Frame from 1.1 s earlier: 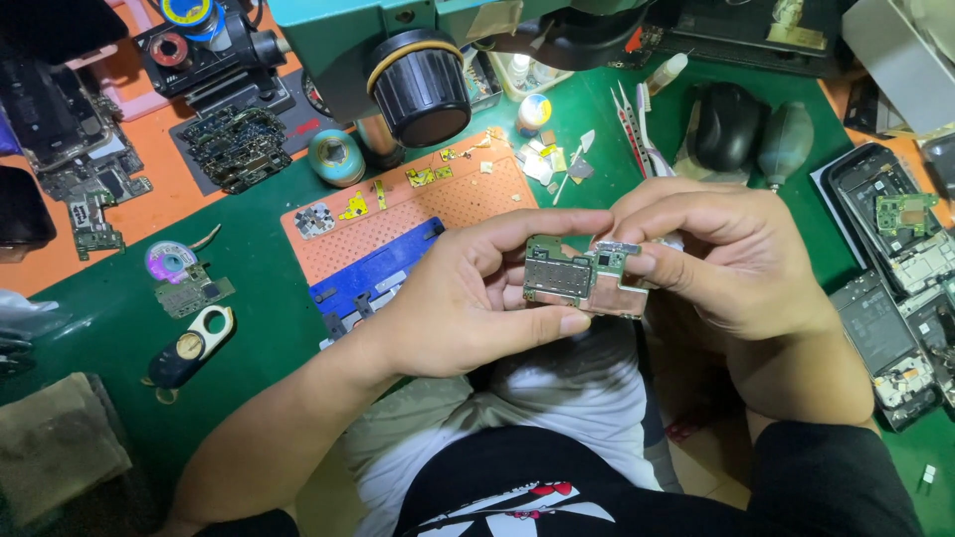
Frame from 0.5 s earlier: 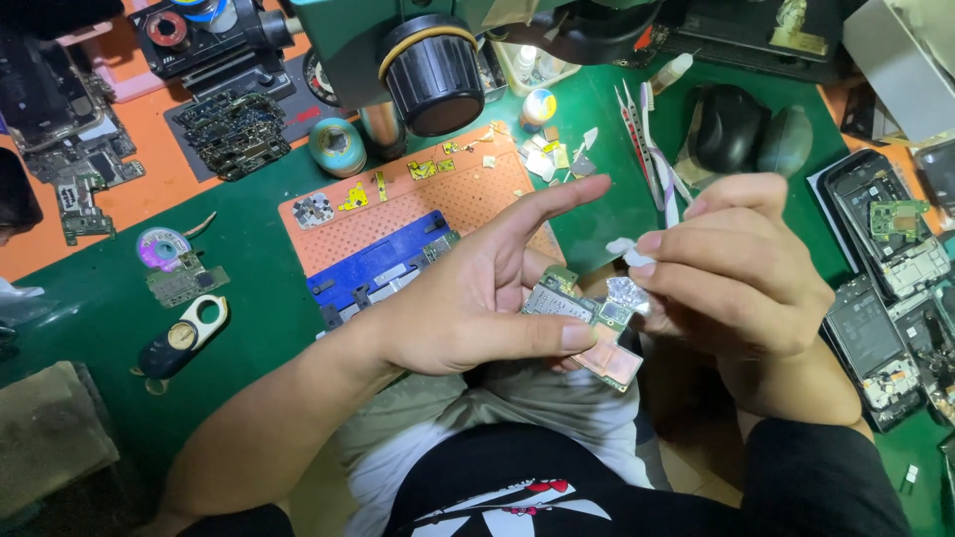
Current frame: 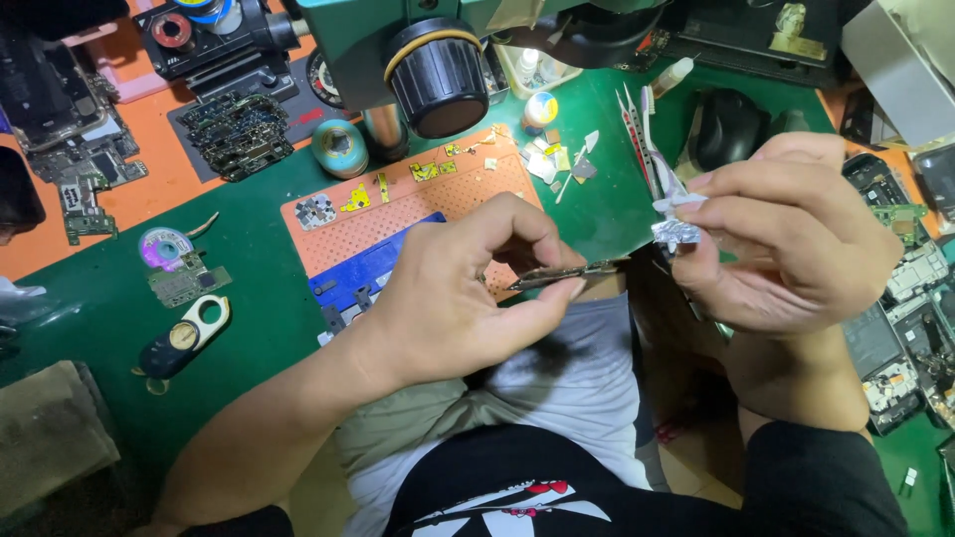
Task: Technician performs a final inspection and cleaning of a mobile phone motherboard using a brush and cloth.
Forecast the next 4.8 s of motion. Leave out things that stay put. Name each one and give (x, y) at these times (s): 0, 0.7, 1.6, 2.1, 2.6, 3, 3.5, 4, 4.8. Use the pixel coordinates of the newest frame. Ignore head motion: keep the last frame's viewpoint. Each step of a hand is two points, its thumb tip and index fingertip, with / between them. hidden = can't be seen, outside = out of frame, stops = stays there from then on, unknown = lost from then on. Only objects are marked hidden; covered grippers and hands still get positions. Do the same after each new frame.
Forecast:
green phone motherboard with copper shielding: (567, 274) (575, 254) (581, 257) (589, 272) (584, 264) stops
small white cleaning cloth: (679, 200) (676, 225) (839, 127) (656, 242) (694, 247) (674, 256) (679, 288) (687, 285) (686, 292)
crinkled silver foil piece: (675, 233) (660, 253) hidden hidden hidden hidden hidden hidden hidden
left hand: (567, 282)/(544, 257) (565, 283)/(563, 298) (568, 281)/(559, 293) (587, 299)/(566, 309) (570, 295)/(554, 316) (572, 298)/(555, 315) (570, 294)/(558, 302) (572, 294)/(552, 309) (579, 293)/(551, 320)
right hand: (679, 241)/(692, 217) (666, 238)/(679, 233) (866, 133)/(907, 109) (644, 296)/(626, 277) (683, 247)/(693, 256) (650, 294)/(656, 288) (644, 280)/(647, 266) (615, 285)/(619, 273) (623, 274)/(620, 274)

